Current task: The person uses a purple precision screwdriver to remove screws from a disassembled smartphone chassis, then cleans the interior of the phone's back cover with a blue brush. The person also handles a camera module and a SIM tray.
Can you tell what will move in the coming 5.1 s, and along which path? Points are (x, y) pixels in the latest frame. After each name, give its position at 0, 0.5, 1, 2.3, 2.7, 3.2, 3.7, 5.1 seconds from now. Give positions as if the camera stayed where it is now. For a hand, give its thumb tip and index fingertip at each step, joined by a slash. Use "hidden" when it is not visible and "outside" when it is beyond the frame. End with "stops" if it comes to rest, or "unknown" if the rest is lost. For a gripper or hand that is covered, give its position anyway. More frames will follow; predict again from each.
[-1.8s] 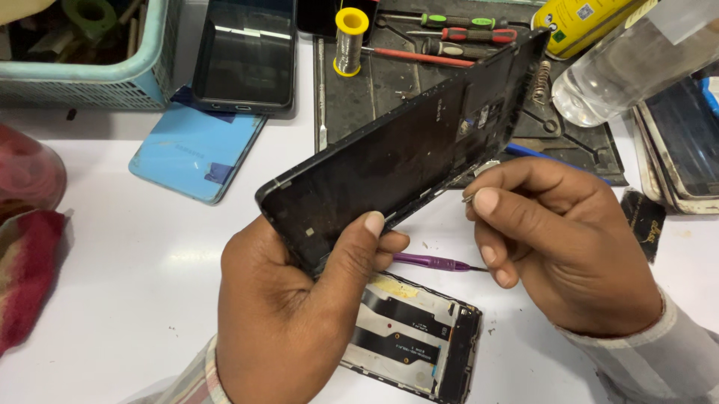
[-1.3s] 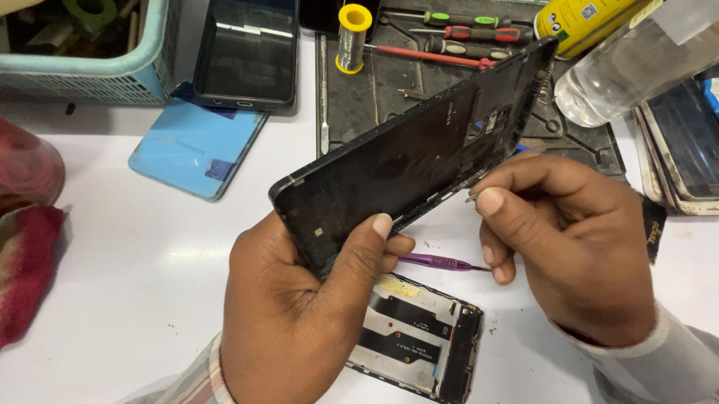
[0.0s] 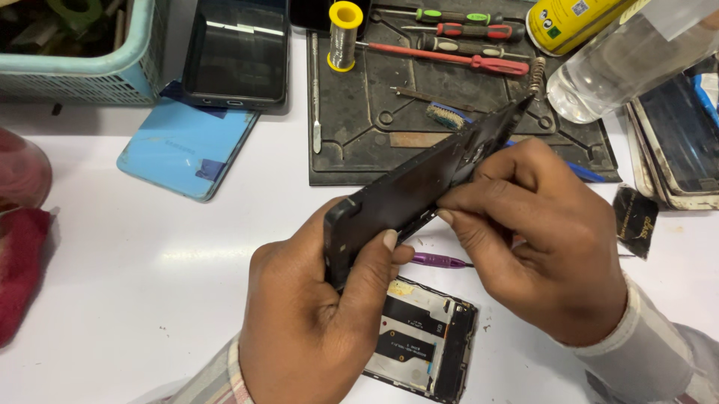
black phone back cover: (425, 185) (396, 167) (387, 161) (399, 160) (429, 164) (465, 196) (478, 220) (387, 162)
left hand: (385, 244)/(393, 220) (372, 222)/(383, 197) (369, 214)/(376, 187) (369, 218)/(377, 192) (376, 227)/(386, 202) (392, 249)/(415, 216) (383, 274)/(418, 225) (346, 208)/(351, 177)
right hand: (454, 215)/(449, 198) (449, 206)/(450, 186) (447, 213)/(453, 187) (479, 206)/(502, 174) (523, 197)/(511, 140) (482, 222)/(475, 172) (483, 234)/(497, 199) (528, 165)/(474, 195)

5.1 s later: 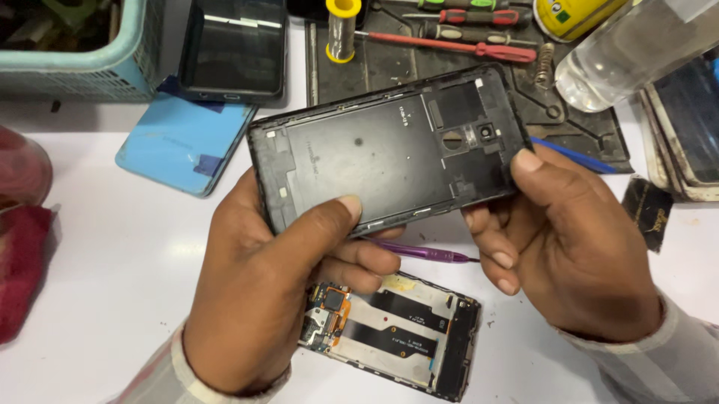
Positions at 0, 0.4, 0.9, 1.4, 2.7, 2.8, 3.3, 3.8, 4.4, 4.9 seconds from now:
black phone back cover: (388, 155) (383, 152) (380, 117) (308, 33) (300, 31) (307, 32) (313, 70) (364, 110) (383, 199) (289, 111)
purple precision screwdriver: (418, 251) (418, 251) (418, 251) (406, 240) (415, 189) (416, 190) (428, 202) stops
left hand: (345, 202)/(351, 170) (338, 192)/(345, 159) (312, 140)/(315, 129) (253, 64)/(247, 67) (243, 78)/(237, 82) (245, 88)/(242, 84) (261, 122)/(257, 116) (313, 171)/(303, 147) (333, 148)/(439, 181) (180, 52)/(343, 91)
right hand: (534, 156)/(477, 187) (537, 147)/(470, 179) (511, 106)/(469, 145) (413, 217)/(411, 199) (411, 193)/(417, 183) (410, 192)/(417, 178) (416, 183)/(413, 163) (450, 148)/(446, 185) (475, 188)/(462, 219) (432, 196)/(436, 194)

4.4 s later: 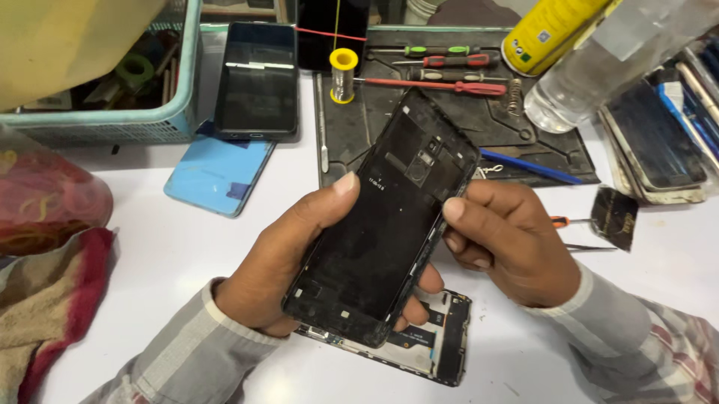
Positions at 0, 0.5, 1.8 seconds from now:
black phone back cover: (382, 215) (305, 148) (292, 159)
left hand: (340, 175)/(426, 198) (229, 111)/(346, 131) (213, 98)/(329, 103)
right hand: (460, 204)/(453, 232) (425, 213)/(429, 211) (455, 239)/(456, 208)

